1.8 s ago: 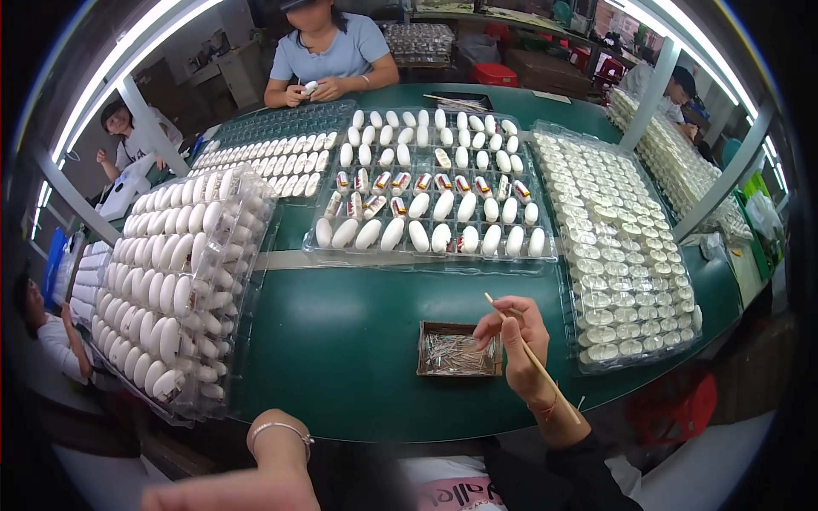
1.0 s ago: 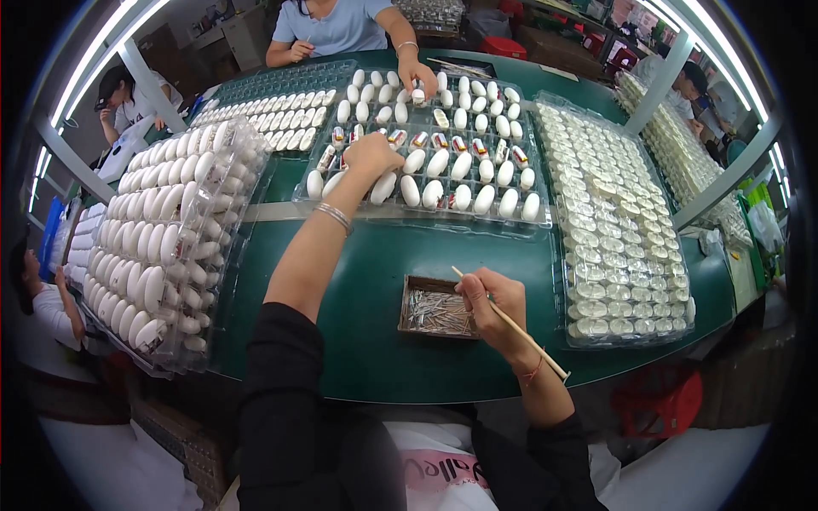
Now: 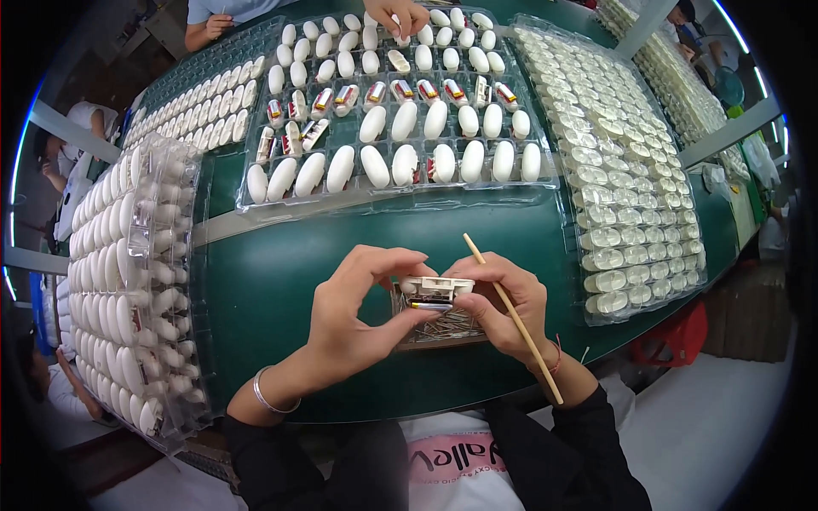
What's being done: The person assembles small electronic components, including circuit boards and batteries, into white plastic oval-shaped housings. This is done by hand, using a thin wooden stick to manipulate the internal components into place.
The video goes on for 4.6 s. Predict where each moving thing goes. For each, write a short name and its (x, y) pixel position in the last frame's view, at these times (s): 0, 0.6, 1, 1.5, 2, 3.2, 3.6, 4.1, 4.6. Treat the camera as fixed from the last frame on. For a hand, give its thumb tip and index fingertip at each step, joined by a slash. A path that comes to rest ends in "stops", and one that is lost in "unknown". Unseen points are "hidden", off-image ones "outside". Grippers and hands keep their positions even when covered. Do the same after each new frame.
thin wooden stick: (514, 317) (626, 334) (615, 171) (554, 307) (498, 315) (488, 329) (488, 332) (486, 337) (482, 338)
white component assembly with red and yellow battery: (432, 293) (389, 292) (390, 314) (402, 309) (408, 316) (406, 316) (407, 317) (415, 320) (417, 322)
white oval plastic shell: hidden hidden (610, 126) (479, 293) (441, 275) (437, 313) (436, 314) (434, 314) (428, 318)
left hand: (425, 308)/(422, 267) (379, 305)/(377, 277) (383, 329)/(378, 294) (392, 317)/(404, 286) (422, 338)/(412, 298) (401, 331)/(411, 296) (392, 331)/(411, 303) (398, 350)/(408, 308) (407, 361)/(405, 317)
right hand: (458, 300)/(456, 273) (605, 257)/(603, 253) (617, 134)/(613, 129) (496, 301)/(495, 283) (439, 296)/(434, 255) (437, 334)/(421, 290) (434, 335)/(421, 289) (433, 342)/(421, 292) (427, 348)/(411, 305)

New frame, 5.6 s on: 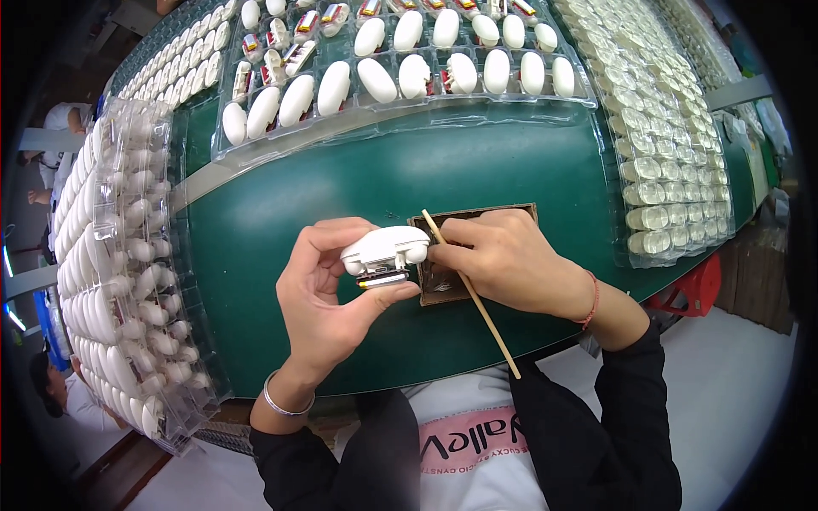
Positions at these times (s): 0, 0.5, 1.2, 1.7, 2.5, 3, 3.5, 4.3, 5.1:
thin wooden stick: (473, 294) (532, 291) (523, 299) (521, 302) (495, 311) (541, 240) (519, 213) stops
white component assembly with red and yellow battery: (383, 266) (401, 279) (423, 299) (425, 301) (401, 284) (406, 290) (418, 299) stops
white oval plastic shell: (385, 243) (400, 257) (424, 274) (426, 276) (398, 258) (404, 265) (416, 273) stops
left hand: (410, 288)/(366, 237) (431, 304)/(381, 249) (449, 322)/(400, 266) (452, 325)/(405, 268) (433, 303)/(381, 256) (441, 314)/(387, 259) (451, 331)/(397, 267) stops
right hand: (457, 267)/(449, 257) (472, 303)/(487, 277) (467, 315)/(482, 283) (463, 321)/(473, 288) (446, 306)/(439, 259) (525, 237)/(478, 220) (510, 209)/(483, 240) (506, 222)/(481, 235) (504, 230)/(485, 237)

